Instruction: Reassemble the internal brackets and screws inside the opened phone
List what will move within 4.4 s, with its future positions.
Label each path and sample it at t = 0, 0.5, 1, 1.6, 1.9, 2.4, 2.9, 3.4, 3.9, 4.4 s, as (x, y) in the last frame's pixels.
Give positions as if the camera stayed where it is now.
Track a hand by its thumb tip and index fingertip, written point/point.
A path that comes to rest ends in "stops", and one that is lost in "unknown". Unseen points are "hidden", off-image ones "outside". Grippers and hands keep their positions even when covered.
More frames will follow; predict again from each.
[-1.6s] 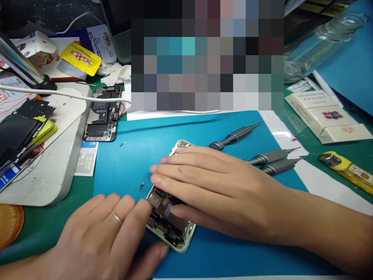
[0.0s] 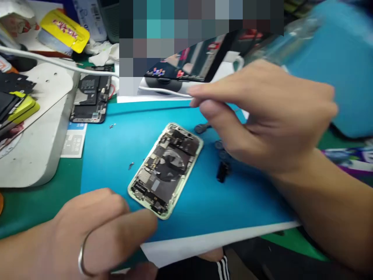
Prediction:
left hand: (140, 245)/(153, 222) (138, 227)/(169, 219) (147, 245)/(165, 217) (149, 233)/(145, 185) (151, 232)/(141, 179) (152, 234)/(144, 179) (152, 229)/(146, 179) (149, 215)/(146, 176) (146, 219)/(146, 177) (146, 215)/(146, 175)
right hand: (206, 109)/(182, 103) (249, 105)/(215, 111) (241, 177)/(223, 155) (236, 174)/(214, 159) (250, 164)/(231, 148) (245, 149)/(226, 140) (185, 166)/(172, 159) (174, 174)/(157, 177) (176, 172)/(153, 177) (173, 169)/(151, 175)

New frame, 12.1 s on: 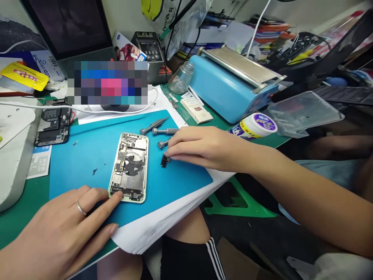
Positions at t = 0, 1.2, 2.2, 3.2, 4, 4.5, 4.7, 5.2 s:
left hand: (109, 223)/(122, 197) (106, 221)/(123, 198) (106, 217)/(115, 192) (108, 224)/(121, 202) (112, 224)/(121, 201) stops

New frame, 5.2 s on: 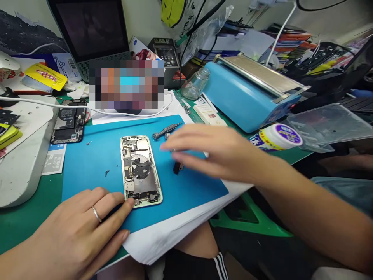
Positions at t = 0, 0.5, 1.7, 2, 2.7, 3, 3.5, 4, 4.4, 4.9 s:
gray precision screwdriver: (167, 131) (161, 136) (176, 150) (175, 148) (162, 149) (155, 156) (156, 153) (157, 154) (156, 158) (160, 156)
left hand: (119, 223)/(136, 204) (124, 226)/(135, 205) (134, 231)/(135, 203) (129, 221)/(131, 192) (131, 221)/(139, 191) (136, 220)/(139, 190) (136, 221)/(137, 187) (134, 215)/(135, 189) stops
right hand: (173, 154)/(159, 152) (161, 136)/(161, 138) (159, 168)/(198, 129) (157, 165)/(176, 135) (151, 164)/(158, 136) (147, 171)/(148, 143) (147, 168)/(147, 139) (148, 167)/(148, 140) (146, 167)/(148, 142) (147, 169)/(157, 143)

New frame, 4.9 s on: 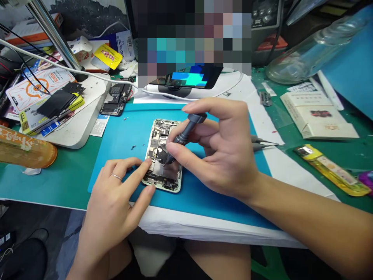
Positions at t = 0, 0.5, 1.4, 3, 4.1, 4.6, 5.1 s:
gray precision screwdriver: (183, 136) (193, 125) (186, 123) (179, 159) (169, 160) stops
left hand: (146, 184)/(151, 163) (156, 163)/(163, 153) (156, 163)/(161, 164) (148, 163)/(142, 162) (145, 161)/(145, 161) (143, 159)/(142, 165) (144, 160)/(142, 164)
right hand: (167, 148)/(181, 119) (180, 133)/(205, 98) (175, 138)/(199, 91) (157, 169)/(158, 159) (152, 166)/(147, 163) unknown

